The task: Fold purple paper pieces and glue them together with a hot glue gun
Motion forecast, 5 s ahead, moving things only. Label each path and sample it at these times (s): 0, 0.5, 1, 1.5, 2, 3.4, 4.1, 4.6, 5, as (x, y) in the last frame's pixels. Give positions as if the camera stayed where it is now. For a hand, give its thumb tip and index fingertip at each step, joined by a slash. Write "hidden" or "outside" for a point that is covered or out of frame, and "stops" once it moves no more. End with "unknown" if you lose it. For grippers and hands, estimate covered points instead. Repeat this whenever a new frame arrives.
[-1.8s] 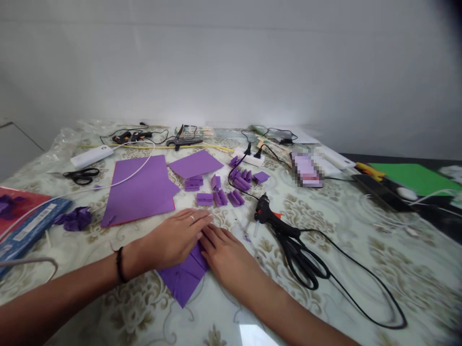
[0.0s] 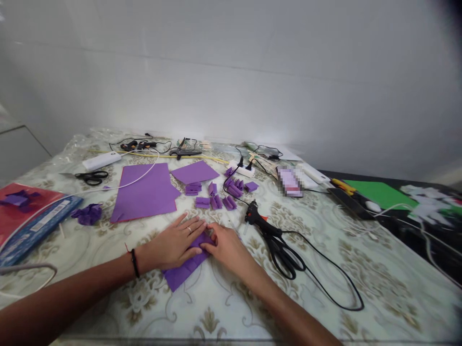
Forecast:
folded purple paper model: (186, 263) (175, 264) (183, 252) (182, 253) (184, 256) (189, 250) (189, 250) (179, 242) (176, 243)
flat purple paper sheet: (195, 173) (195, 173) (195, 173) (195, 173) (195, 173) (195, 173) (194, 173) (198, 157) (204, 188)
left hand: (204, 252)/(209, 228) (196, 220)/(189, 227) (198, 226)/(201, 209) (183, 226)/(187, 225) (180, 236)/(192, 227) (195, 264)/(195, 224) (190, 253)/(193, 219) (181, 237)/(183, 214) (175, 228)/(180, 214)
right hand: (199, 239)/(202, 230) (187, 235)/(187, 228) (187, 223)/(188, 216) (190, 226)/(191, 218) (193, 235)/(186, 234) (198, 200)/(192, 195) (190, 183)/(193, 177) (206, 154)/(211, 149) unknown

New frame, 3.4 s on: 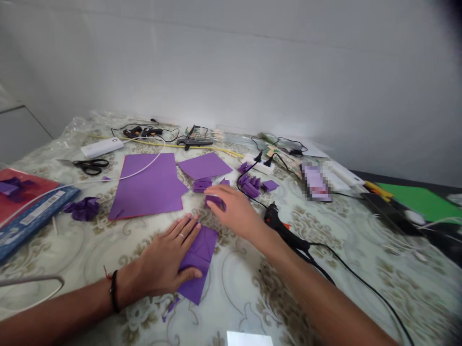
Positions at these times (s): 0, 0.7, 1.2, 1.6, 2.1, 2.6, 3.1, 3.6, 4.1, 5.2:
folded purple paper model: (196, 259) (196, 259) (185, 249) (183, 250) (155, 209) (138, 206) stops
flat purple paper sheet: (205, 166) (203, 166) (210, 147) (216, 186) (234, 301) (211, 280) (210, 297) stops
tiny purple paper scrap: (170, 309) (170, 309) (170, 309) (170, 309) (170, 309) (170, 309) (162, 228) (157, 229) hidden hidden
left hand: (202, 275)/(203, 227) (197, 260)/(201, 222) (187, 240)/(189, 215) (180, 229)/(186, 214) (155, 194)/(152, 187) (116, 179)/(110, 177) (162, 223)/(165, 222) (160, 228)/(165, 215) (131, 199)/(133, 202) (47, 188)/(44, 194)
right hand: (208, 200)/(201, 194) (198, 178)/(201, 171) (220, 145)/(225, 139) unknown

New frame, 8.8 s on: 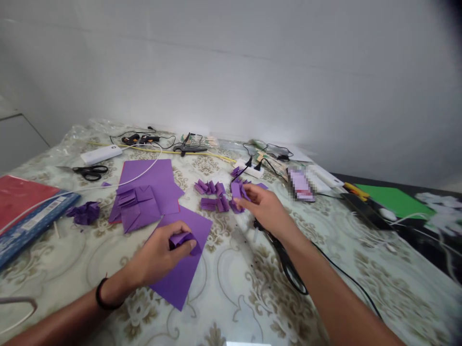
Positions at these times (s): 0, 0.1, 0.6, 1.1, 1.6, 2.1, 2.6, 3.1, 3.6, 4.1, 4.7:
creased purple paper strip: (182, 239) (183, 242) (178, 233) (202, 251) (214, 265) (218, 260) (214, 272) (216, 279) (224, 314) (216, 302) (223, 280)
small crumpled purple paper piece: (236, 190) (234, 177) (211, 170) stops
left hand: (195, 240)/(191, 245) (198, 243)/(193, 249) (193, 233)/(188, 238) (201, 246)/(200, 247) (204, 254)/(200, 260) (197, 246)/(193, 247) (199, 251)/(196, 258) (203, 259)/(198, 266) (217, 298)/(203, 286) (213, 261)/(209, 262) (218, 289)/(232, 281)
right hand: (229, 196)/(230, 192) (227, 182)/(227, 179) (200, 203)/(199, 198) (219, 251)/(218, 254) (225, 262)/(226, 270) (232, 264)/(235, 277) (219, 271)/(219, 281) (217, 280)/(218, 283) (210, 281)/(211, 287) (215, 289)/(212, 264) (276, 235)/(273, 220)

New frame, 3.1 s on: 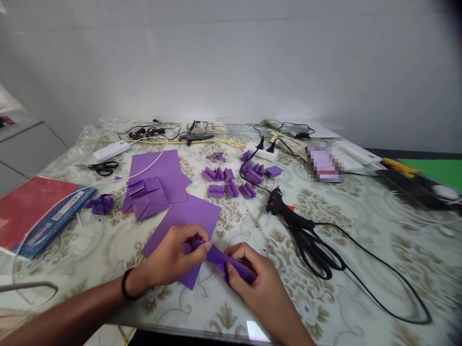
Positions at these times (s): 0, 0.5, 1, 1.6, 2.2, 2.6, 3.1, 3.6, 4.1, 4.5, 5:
creased purple paper strip: (224, 261) (232, 294) (224, 283) (233, 263) (233, 259) stops
black hot glue gun: (286, 211) (286, 211) (286, 211) (288, 210) (289, 202) (268, 214) (257, 226) (269, 231) stops
left hand: (210, 243)/(205, 250) (224, 279)/(210, 267) (220, 245)/(216, 246) (227, 271)/(242, 264) (225, 268)/(239, 255) (227, 269)/(241, 251) (230, 276)/(241, 251) (229, 283)/(242, 251) (228, 285)/(242, 252) (228, 284)/(243, 249) (230, 275)/(243, 251)
right hand: (224, 263)/(227, 265) (218, 263)/(219, 269) (223, 271)/(220, 248) (290, 218)/(286, 203) (293, 212)/(293, 202) (262, 232)/(272, 238) (258, 245)/(265, 249) (269, 249)/(276, 249) (270, 252)/(269, 249) (260, 251)/(271, 252) (257, 252)/(266, 252)

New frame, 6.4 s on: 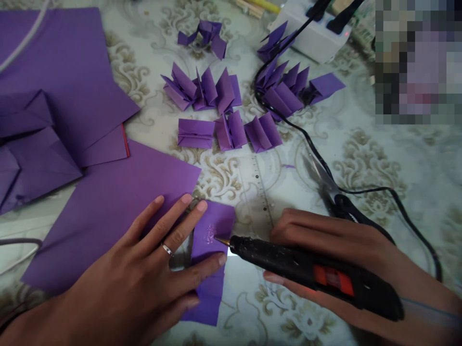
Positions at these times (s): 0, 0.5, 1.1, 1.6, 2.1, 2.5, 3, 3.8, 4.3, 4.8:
black hot glue gun: (312, 271) (315, 260) (308, 257) (305, 270) (313, 266) (312, 267) (303, 263) (305, 268) (303, 260) (302, 251)
left hand: (202, 294)/(227, 259) (198, 303)/(223, 260) (200, 302)/(224, 260) (200, 297)/(224, 257) (201, 301)/(225, 259) (203, 301)/(225, 260) (201, 300)/(224, 259) (199, 301)/(223, 258) (201, 300)/(225, 258) (202, 293)/(222, 257)
right hand: (263, 262)/(276, 269) (267, 252)/(290, 266) (268, 248)/(288, 266) (266, 259)/(282, 271) (284, 248)/(302, 268) (285, 248)/(290, 266) (287, 255)/(297, 275) (282, 257)/(283, 269) unknown

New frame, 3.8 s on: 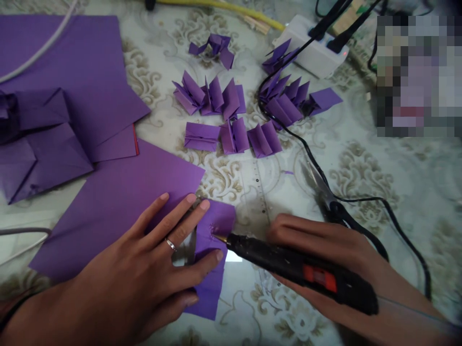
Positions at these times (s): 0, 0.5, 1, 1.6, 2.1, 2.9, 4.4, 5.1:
black hot glue gun: (300, 267) (298, 259) (297, 251) (305, 261) (294, 264) (295, 268) (282, 271) (290, 256)
left hand: (197, 296)/(222, 256) (199, 295)/(223, 256) (201, 288)/(221, 254) (197, 286)/(211, 256) (202, 285)/(204, 248) stops

